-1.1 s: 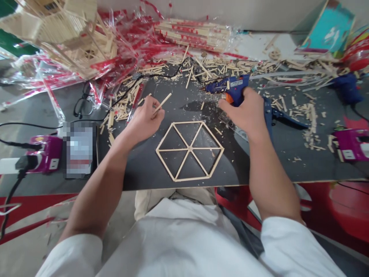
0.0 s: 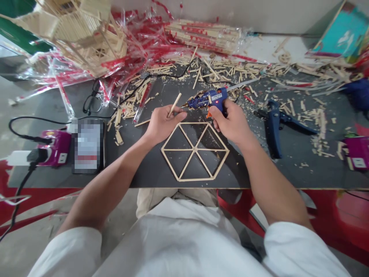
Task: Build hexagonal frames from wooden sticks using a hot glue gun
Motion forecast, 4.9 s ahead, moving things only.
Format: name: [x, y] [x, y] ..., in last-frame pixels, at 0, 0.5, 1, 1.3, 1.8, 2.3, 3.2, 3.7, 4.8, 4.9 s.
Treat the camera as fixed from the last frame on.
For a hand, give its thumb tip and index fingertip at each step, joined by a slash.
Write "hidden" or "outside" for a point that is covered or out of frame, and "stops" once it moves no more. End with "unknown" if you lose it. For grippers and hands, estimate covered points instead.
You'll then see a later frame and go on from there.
blue hot glue gun with orange trigger: [211, 99] [213, 102] [207, 108] stops
short wooden stick: [174, 105] [146, 84] [174, 115] stops
left hand: [185, 116]/[182, 117] [151, 92]/[151, 90] [180, 130]/[173, 130] stops
right hand: [208, 105]/[210, 109] [208, 110]/[216, 109] [203, 117]/[213, 118] [202, 118]/[210, 117] [201, 118]/[211, 118] [201, 118]/[213, 119] [204, 119]/[218, 120] stops

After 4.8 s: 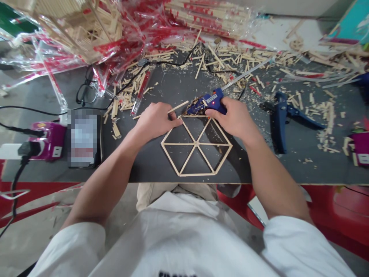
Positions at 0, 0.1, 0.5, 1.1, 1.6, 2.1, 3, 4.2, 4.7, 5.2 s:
blue hot glue gun with orange trigger: [210, 102] [210, 102] [210, 102] [210, 102] [210, 101] [210, 101] [215, 95] [210, 94] [213, 93] [221, 92]
left hand: [182, 122]/[173, 123] [182, 122]/[173, 123] [182, 122]/[173, 123] [182, 122]/[172, 122] [181, 122]/[172, 122] [181, 122]/[173, 122] [181, 121]/[172, 122] [178, 116]/[170, 118] stops
right hand: [205, 112]/[219, 113] [206, 112]/[220, 113] [205, 112]/[218, 113] [207, 111]/[219, 111] [205, 112]/[219, 112] [206, 112]/[219, 111] [204, 111]/[218, 105] [208, 110]/[213, 105] [211, 108]/[217, 104] [217, 106]/[225, 105]

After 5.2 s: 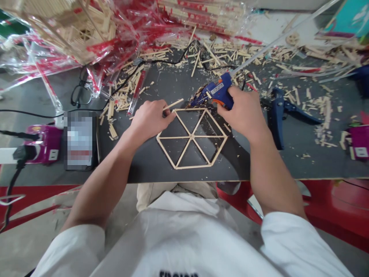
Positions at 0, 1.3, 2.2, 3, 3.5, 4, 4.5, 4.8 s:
blue hot glue gun with orange trigger: [217, 90] [238, 87] [238, 88] [240, 90] stops
short wooden stick: [173, 105] [172, 105] [171, 99] [184, 104] [187, 111] stops
left hand: [174, 115]/[166, 118] [174, 114]/[166, 118] [172, 105]/[166, 112] [166, 103]/[168, 108] [171, 107]/[173, 108] [177, 112]/[176, 113] stops
right hand: [214, 104]/[221, 102] [236, 103]/[246, 102] [226, 100]/[241, 96] [204, 103]/[199, 106] [200, 109]/[198, 110] [206, 105]/[202, 107] [203, 109]/[206, 110] [202, 108]/[204, 111]

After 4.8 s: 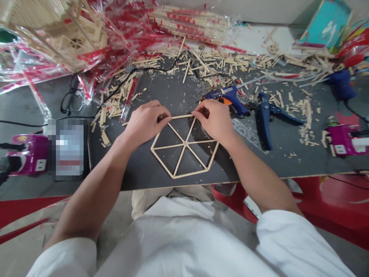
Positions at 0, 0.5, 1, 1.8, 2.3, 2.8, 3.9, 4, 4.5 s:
left hand: [170, 118]/[169, 118] [164, 117]/[165, 119] [170, 118]/[170, 119] [169, 115]/[170, 114] [171, 117]/[173, 119] [170, 117]/[172, 119] [166, 112]/[167, 112] [165, 111]/[166, 112] [168, 117]/[168, 116]

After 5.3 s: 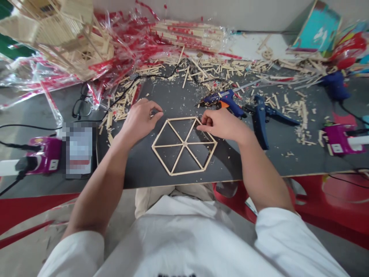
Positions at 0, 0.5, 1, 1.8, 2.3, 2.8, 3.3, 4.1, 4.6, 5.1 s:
hexagonal wooden stick frame: [184, 143] [184, 127] [184, 108] [178, 111] [177, 109] [172, 113] [193, 157] [190, 162] [192, 152] [187, 144]
left hand: [161, 115]/[161, 113] [159, 107]/[156, 107] [130, 81]/[163, 104] [153, 110]/[154, 106] [150, 110]/[158, 109] [133, 85]/[142, 90] [193, 126]/[189, 131] [191, 133]/[187, 139] [187, 125]/[185, 134] [180, 118]/[177, 126]
right hand: [198, 128]/[205, 127] [207, 107]/[214, 110] [218, 93]/[220, 97] [214, 109]/[209, 100] [215, 105]/[218, 107] [219, 94]/[220, 94] [185, 125]/[182, 113] [192, 123]/[183, 122] [200, 108]/[192, 111] [213, 114]/[210, 105]

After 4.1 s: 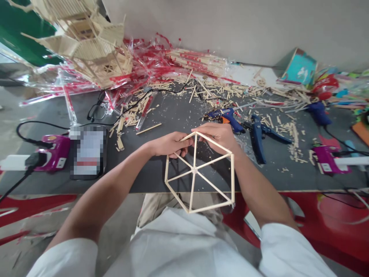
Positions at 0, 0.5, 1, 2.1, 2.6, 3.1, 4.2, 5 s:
hexagonal wooden stick frame: [194, 169] [197, 160] [193, 152] [186, 167] [194, 146] [194, 138] [199, 135] [200, 133]
left hand: [197, 142]/[192, 148] [194, 135]/[190, 143] [189, 128]/[184, 135] [193, 138]/[189, 145] [182, 117]/[182, 124] [164, 117]/[170, 111] [184, 139]/[185, 129] [183, 135]/[178, 122]
right hand: [199, 133]/[191, 132] [206, 121]/[199, 123] [219, 127]/[216, 119] [203, 137]/[201, 135] [250, 125]/[220, 120] [215, 154]/[219, 129] [215, 139]/[218, 133] [218, 138]/[223, 130]

